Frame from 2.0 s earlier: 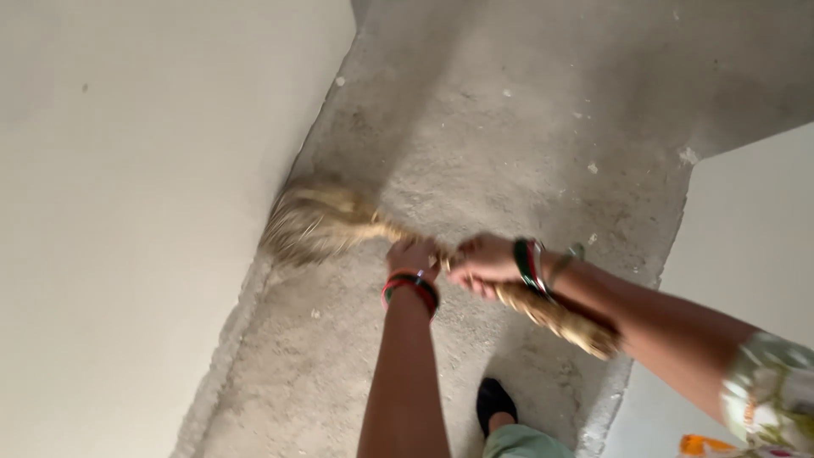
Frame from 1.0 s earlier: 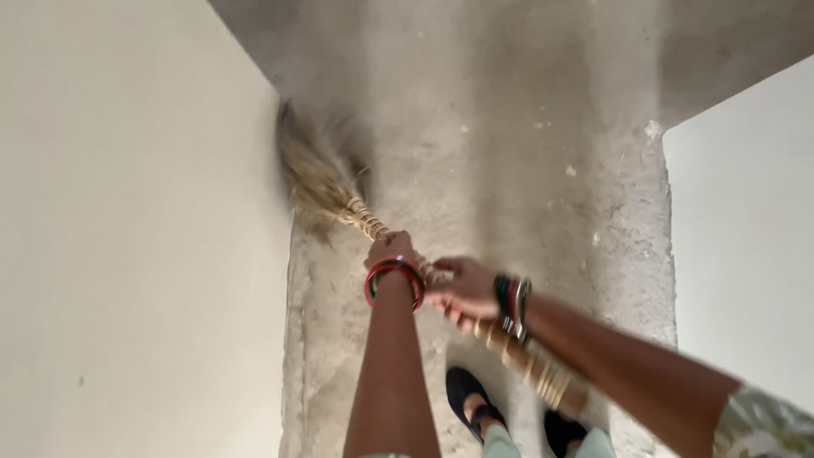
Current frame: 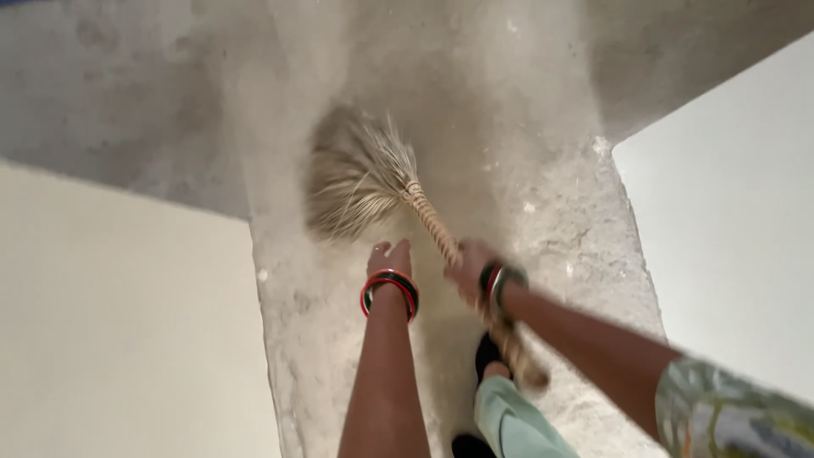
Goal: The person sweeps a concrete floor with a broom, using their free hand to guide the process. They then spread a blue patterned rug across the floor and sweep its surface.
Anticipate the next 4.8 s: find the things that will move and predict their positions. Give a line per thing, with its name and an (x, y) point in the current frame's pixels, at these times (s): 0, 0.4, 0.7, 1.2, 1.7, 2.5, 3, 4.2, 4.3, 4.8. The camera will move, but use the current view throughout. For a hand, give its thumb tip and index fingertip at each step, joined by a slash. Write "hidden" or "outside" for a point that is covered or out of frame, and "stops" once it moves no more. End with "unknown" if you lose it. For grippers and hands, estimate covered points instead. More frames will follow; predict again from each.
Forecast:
straw broom with wrapped handle: (426, 214) (446, 227) (476, 132) (447, 210) (405, 125) (286, 96) (290, 116) (303, 64) (299, 64) (176, 162)
left hand: (405, 241)/(385, 242) (419, 199)/(407, 201) (432, 185)/(430, 189) (412, 182)/(390, 203) (349, 158)/(325, 180) (236, 133)/(212, 150) (175, 119)/(155, 143) (170, 68)/(162, 81) (165, 67)/(160, 82) (113, 49)/(102, 68)
right hand: (446, 272)/(451, 264) (518, 276)/(510, 270) (502, 208)/(506, 199) (465, 239)/(468, 245) (449, 218)/(461, 191) (307, 186)/(323, 169) (314, 166)/(319, 171) (327, 126)/(341, 126) (328, 148)/(344, 130) (178, 170)/(196, 172)

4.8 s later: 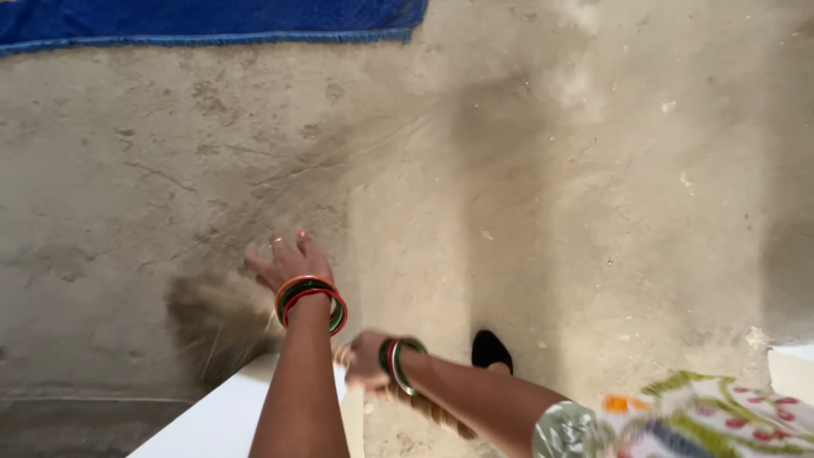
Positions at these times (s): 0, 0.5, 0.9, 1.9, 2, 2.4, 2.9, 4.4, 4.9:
straw broom with wrapped handle: (341, 356) (458, 218) (327, 277) (432, 181) (381, 176) (299, 129) (519, 162) (408, 284) (654, 248)
left hand: (298, 235)/(277, 243) (314, 199)/(304, 202) (277, 180)/(270, 190) (278, 159)/(270, 163) (272, 159)/(267, 164) (273, 157)/(267, 160) (306, 142)/(300, 146) (429, 167)/(410, 163) (536, 177)/(509, 168)
right hand: (351, 381)/(357, 362) (463, 307)/(484, 290) (381, 408)/(383, 373) (396, 281)/(416, 269) (347, 302)/(382, 275) (315, 178)/(324, 181) (507, 218)/(514, 225) (460, 416)/(471, 386) (662, 331)/(661, 319)

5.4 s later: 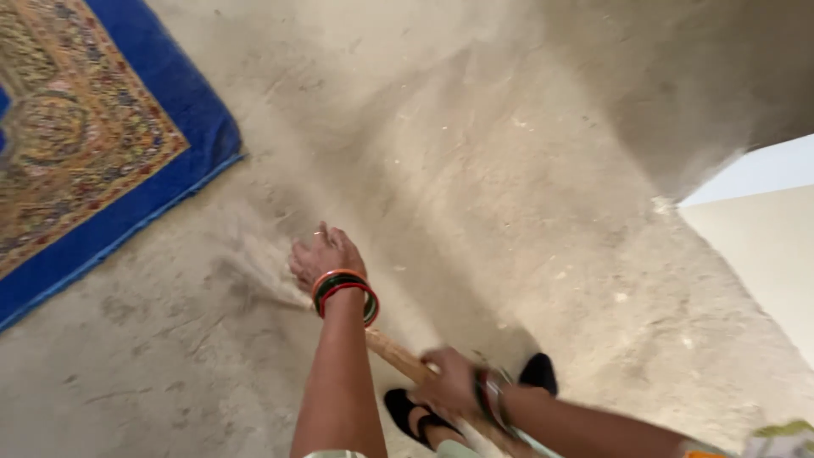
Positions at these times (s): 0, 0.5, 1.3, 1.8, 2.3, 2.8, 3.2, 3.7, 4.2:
straw broom with wrapped handle: (379, 343) (477, 173) (544, 238) (605, 243) (649, 156) (632, 234) (599, 125) (608, 174) (514, 177)
left hand: (333, 229)/(320, 227) (369, 214)/(350, 201) (451, 191)/(432, 175) (498, 170)/(480, 152) (524, 169)/(508, 150) (522, 165)/(511, 159) (461, 136)/(454, 133) (459, 134)/(454, 133) (453, 115)/(448, 115)
right hand: (414, 395)/(411, 383) (495, 225)/(505, 227) (602, 287)/(601, 285) (716, 334)/(707, 313) (684, 227)/(693, 223) (540, 293)/(550, 297) (566, 181)/(575, 196) (585, 213)/(592, 225) (472, 182)/(474, 183)

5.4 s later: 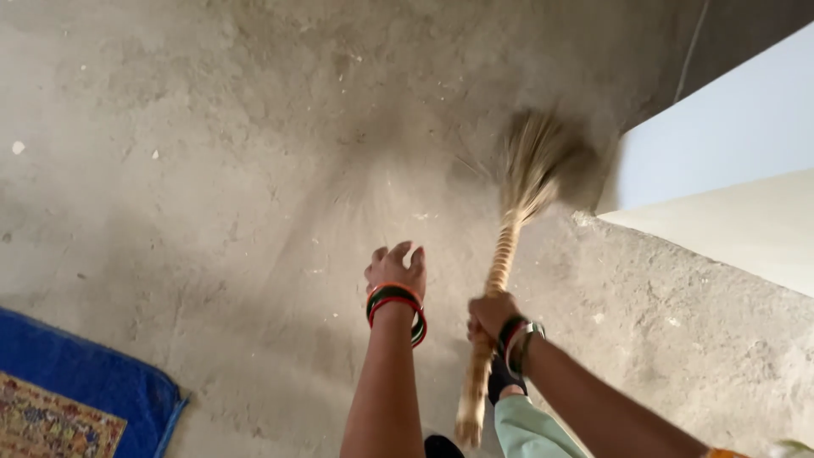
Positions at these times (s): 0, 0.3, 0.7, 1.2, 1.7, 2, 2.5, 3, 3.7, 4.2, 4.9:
straw broom with wrapped handle: (505, 248) (476, 219) (407, 334) (364, 185) (249, 355) (331, 255) (279, 253) (307, 277) (127, 329) (230, 198) (303, 251)
left hand: (421, 252)/(409, 245) (418, 242)/(407, 238) (361, 277)/(363, 307) (323, 233)/(324, 247) (264, 286)/(267, 297) (285, 262)/(286, 269) (238, 259)/(239, 270) (225, 252)/(226, 262) (134, 272)/(133, 285) (159, 275)/(161, 286) (234, 224)/(228, 225)
right hand: (469, 305)/(475, 309) (480, 304)/(493, 306) (469, 385)/(475, 381) (403, 253)/(408, 248) (345, 375)/(359, 374) (377, 288)/(390, 290) (357, 336)/(355, 309) (349, 305)/(363, 301) (218, 364)/(229, 362) (273, 244)/(284, 239) (323, 265)/(331, 262)

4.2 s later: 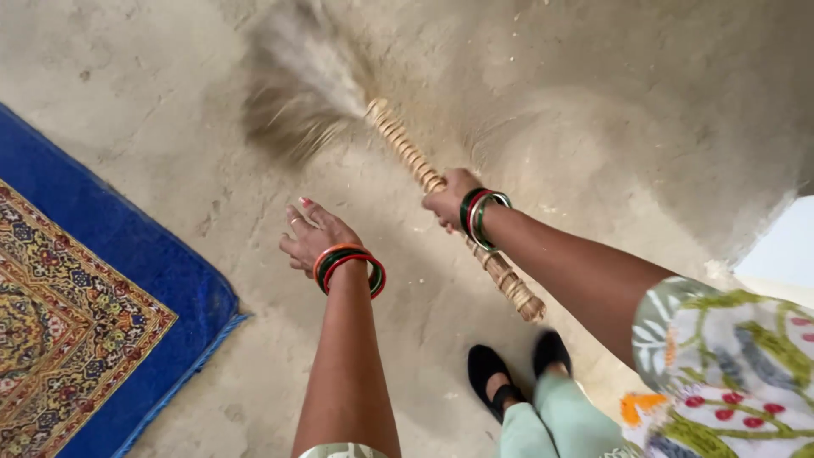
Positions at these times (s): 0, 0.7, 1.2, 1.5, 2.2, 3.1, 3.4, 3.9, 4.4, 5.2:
straw broom with wrapped handle: (394, 134) (415, 208) (386, 159) (365, 206) (403, 95) (548, 144) (620, 71) (593, 224) (647, 115) (713, 115)
left hand: (305, 202)/(292, 210) (358, 155)/(346, 153) (349, 150)/(330, 150) (299, 148)/(269, 154) (311, 146)/(292, 147) (435, 92)/(405, 91) (453, 97)/(438, 99) (445, 85)/(408, 88) (528, 106)/(504, 79) (547, 110)/(531, 80)
right hand: (425, 203)/(435, 200) (432, 231)/(440, 230) (422, 186)/(438, 181) (385, 228)/(392, 214) (414, 120)/(430, 131) (592, 176)/(602, 177) (634, 123)/(647, 121) (635, 247)/(628, 238) (671, 158)/(680, 164) (741, 161)/(753, 162)

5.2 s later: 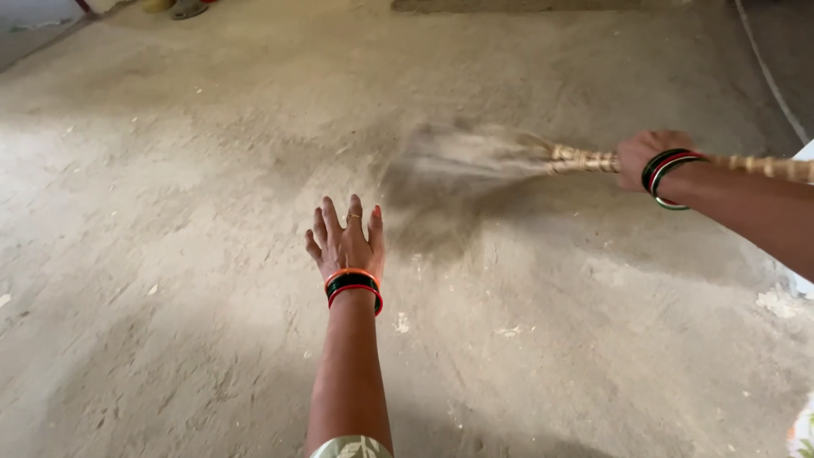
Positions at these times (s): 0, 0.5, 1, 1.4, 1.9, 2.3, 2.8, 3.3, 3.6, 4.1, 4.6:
straw broom with wrapped handle: (570, 159) (542, 236) (290, 307) (145, 430) (420, 187) (394, 249) (452, 203) (493, 214) (480, 143) (602, 239) (544, 166)
left hand: (377, 210)/(354, 197) (373, 222)/(350, 208) (219, 252)/(161, 244) (175, 298)/(117, 290) (235, 276)/(194, 261) (302, 235)/(255, 212) (352, 225)/(318, 213) (370, 186)/(345, 167) (376, 183)/(358, 162) (430, 175)/(415, 155) (410, 175)/(397, 156)
right hand: (634, 177)/(646, 173) (605, 234)/(601, 233) (316, 345)/(327, 333) (230, 410)/(257, 395) (413, 209)/(430, 217) (419, 266)/(433, 263) (467, 224)/(485, 223) (517, 233)/(527, 228) (493, 165)/(527, 184) (573, 249)/(554, 261) (529, 183)/(515, 207)

